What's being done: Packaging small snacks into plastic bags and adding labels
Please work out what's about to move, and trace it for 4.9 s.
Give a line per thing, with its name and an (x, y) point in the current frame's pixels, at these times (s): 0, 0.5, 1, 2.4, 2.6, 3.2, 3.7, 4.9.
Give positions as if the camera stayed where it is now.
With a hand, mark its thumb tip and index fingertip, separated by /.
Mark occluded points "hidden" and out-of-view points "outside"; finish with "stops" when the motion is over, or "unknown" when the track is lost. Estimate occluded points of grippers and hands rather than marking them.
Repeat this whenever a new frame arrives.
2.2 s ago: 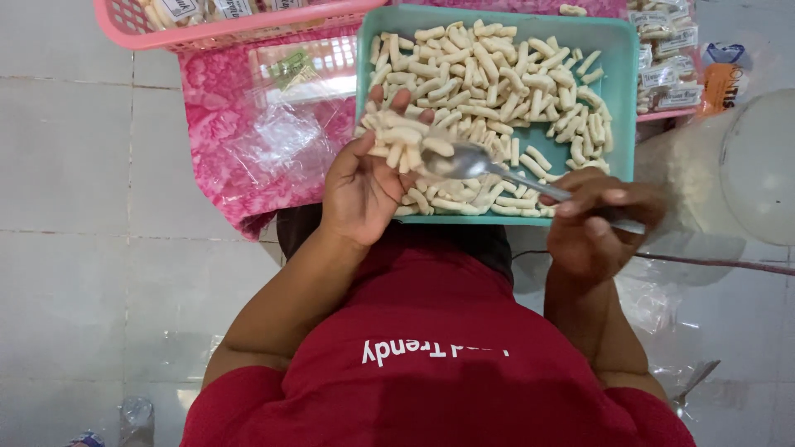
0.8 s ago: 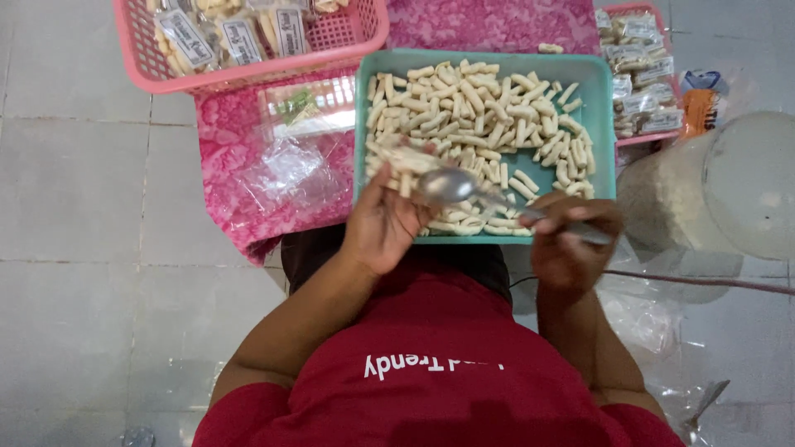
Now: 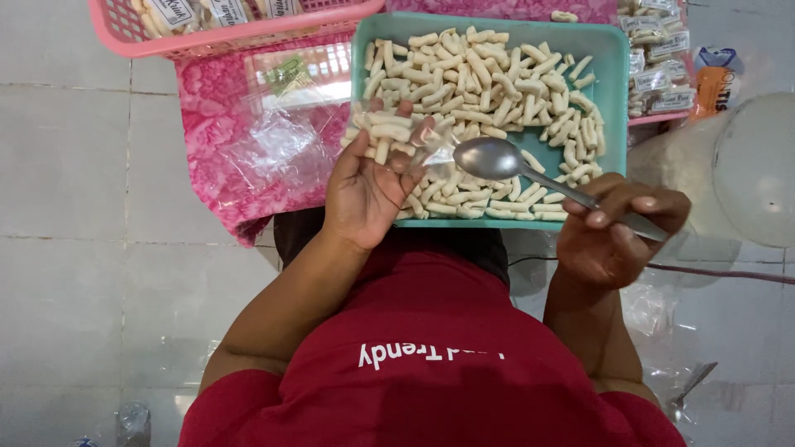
metal spoon: (553, 185) (540, 179) (531, 173) (579, 161) (553, 150) (508, 160) stops
clear plastic bag of snack sticks: (397, 138) (402, 142) (382, 137) (409, 140) (397, 132) (425, 154) (460, 188) (424, 178)
left hand: (364, 134)/(384, 101) (349, 132)/(380, 113) (323, 131)/(340, 104) (351, 142)/(371, 134) (341, 142)/(356, 134) (366, 142)/(383, 122) (403, 186)/(389, 115) (419, 187)/(423, 166)
right hand: (618, 226)/(646, 204) (621, 226)/(628, 200) (573, 160)/(573, 140) (671, 239)/(683, 220) (588, 200)/(577, 191) (527, 210)/(514, 187) (483, 213)/(502, 185) (447, 205)/(452, 178)

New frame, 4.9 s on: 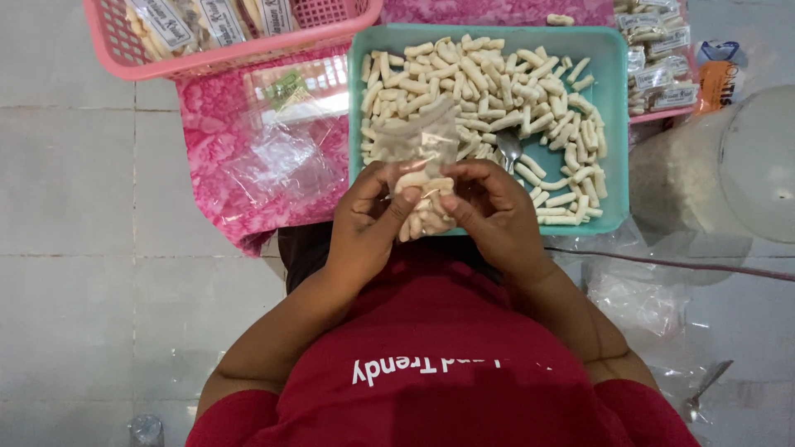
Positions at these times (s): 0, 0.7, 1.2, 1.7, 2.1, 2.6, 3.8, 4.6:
clear plastic bag of snack sticks: (420, 178) (422, 172) (421, 177) (428, 163) (427, 165) (440, 179) (431, 207) (446, 217)
left hand: (414, 187)/(418, 166) (410, 185)/(410, 161) (411, 184)/(408, 155) (419, 197)/(420, 171) (426, 200)/(419, 169) (427, 206)/(426, 183) (411, 196)/(416, 196) (439, 215)/(449, 204)
right hand: (444, 204)/(448, 176) (450, 204)/(459, 162) (443, 208)/(450, 177) (445, 207)/(457, 181) (453, 196)/(457, 180) (442, 205)/(448, 180) (449, 197)/(445, 184) (461, 203)/(461, 194)

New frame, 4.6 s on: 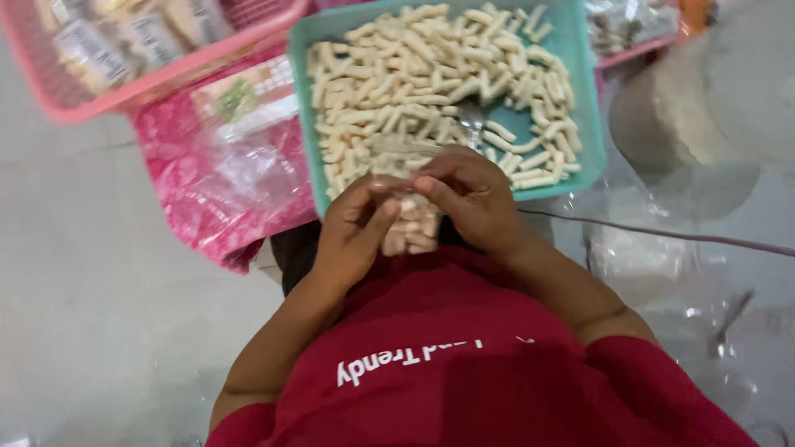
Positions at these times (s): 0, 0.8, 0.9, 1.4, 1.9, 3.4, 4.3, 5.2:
clear plastic bag of snack sticks: (409, 201) (339, 144) (345, 143) (360, 133) (353, 132) (340, 146) (407, 237) (321, 110)
white printed paper label: hidden hidden hidden hidden (695, 4) (371, 150) (356, 217) (480, 115)
left hand: (400, 201)/(411, 186) (335, 172)/(335, 148) (365, 186)/(353, 157) (394, 191)/(370, 138) (381, 192)/(358, 140) (364, 199)/(327, 137) (319, 171)/(380, 180) (265, 131)/(270, 102)
right hand: (420, 184)/(420, 175) (597, 49)/(607, 36) (585, 60)/(597, 37) (601, 51)/(607, 38) (733, 32)/(722, 37) (362, 189)/(365, 132) (383, 222)/(371, 212) (462, 122)/(466, 114)

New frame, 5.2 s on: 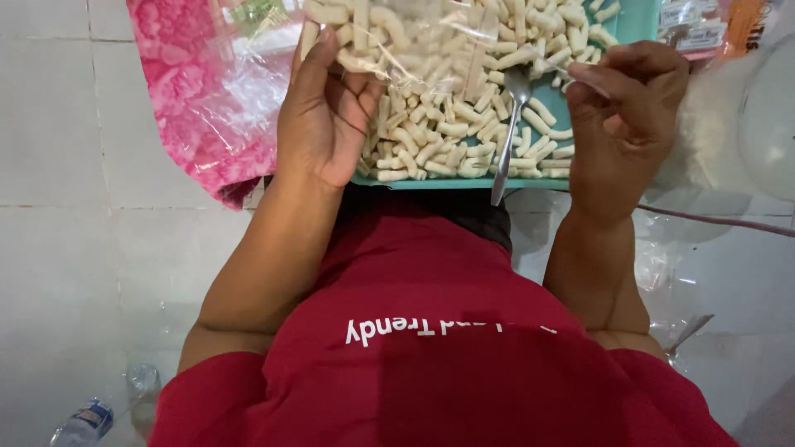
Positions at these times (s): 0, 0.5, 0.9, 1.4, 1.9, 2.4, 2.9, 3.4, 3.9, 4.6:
clear plastic bag of snack sticks: (391, 40) (384, 46) (393, 58) (397, 69) (423, 75) (439, 84) (447, 83) (445, 94) (446, 85) (452, 88)
white printed paper label: (589, 82) (527, 58) (541, 72) (479, 83) (467, 98) (480, 105) (482, 95) (479, 99) (457, 91) (460, 99)
left hand: (327, 48)/(331, 15) (314, 59)/(335, 40) (321, 67)/(345, 51) (331, 72)/(346, 55) (369, 91)/(368, 53) (385, 106)/(374, 60) (392, 106)/(380, 59) (397, 112)/(386, 65) (395, 106)/(389, 65) (392, 106)/(391, 72)
right hand: (561, 87)/(575, 78) (548, 86)/(558, 58) (564, 95)/(568, 83) (510, 112)/(513, 78) (491, 124)/(515, 43) (489, 118)/(506, 54) (504, 111)/(502, 50) (490, 132)/(513, 57) (497, 121)/(520, 68) (490, 109)/(534, 36)

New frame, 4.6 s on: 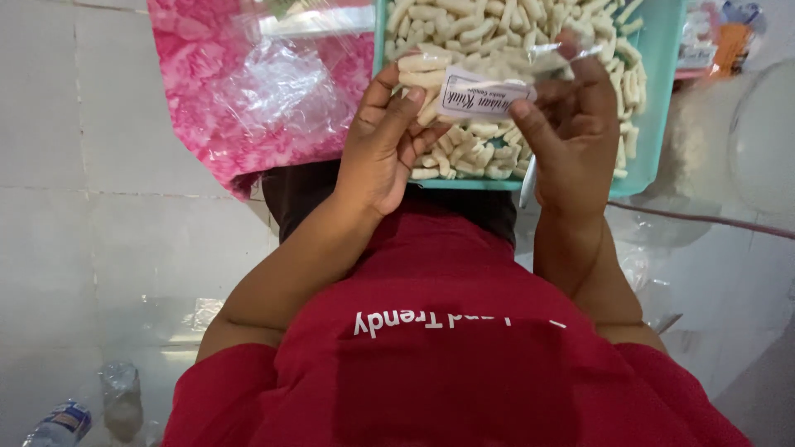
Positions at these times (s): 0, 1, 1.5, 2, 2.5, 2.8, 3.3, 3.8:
clear plastic bag of snack sticks: (478, 84) (464, 103) (478, 103) (480, 129) (480, 130) (468, 138) stops
white printed paper label: (484, 97) (435, 113) (440, 123) (455, 162) (459, 170) (456, 169) (464, 175) (464, 176)
left hand: (415, 97)/(414, 62) (450, 129)/(432, 66) (446, 135)/(436, 79) (466, 159)/(474, 118) (464, 158)/(472, 132) (458, 147)/(458, 131) (462, 139)/(456, 133) (455, 133)/(467, 126)
right hand: (515, 110)/(566, 41) (497, 131)/(554, 57) (503, 130)/(508, 114) (499, 141)/(501, 131) (499, 141)/(500, 117) (490, 144)/(498, 116) (508, 133)/(549, 74) (494, 143)/(492, 123)

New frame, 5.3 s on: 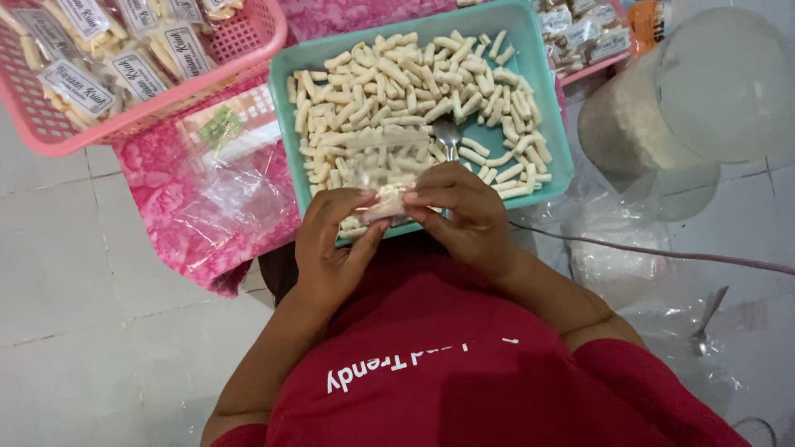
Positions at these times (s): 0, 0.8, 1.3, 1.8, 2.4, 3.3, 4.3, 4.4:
clear plastic bag of snack sticks: (388, 186) (382, 200) (385, 206) (266, 136) (217, 7) (220, 20) stops
white printed paper label: (388, 212) (380, 222) (384, 217) (267, 138) (219, 6) (220, 20) stops
left hand: (387, 221)/(372, 194) (380, 226)/(367, 217) (386, 218)/(357, 185) (259, 146)/(239, 131) outside outside (248, 181)/(230, 162) (244, 181)/(233, 168)
right hand: (411, 210)/(408, 195) (404, 219)/(406, 191) (403, 207)/(412, 182) (438, 204)/(431, 170) (483, 208)/(478, 185) (481, 197)/(476, 182) stops

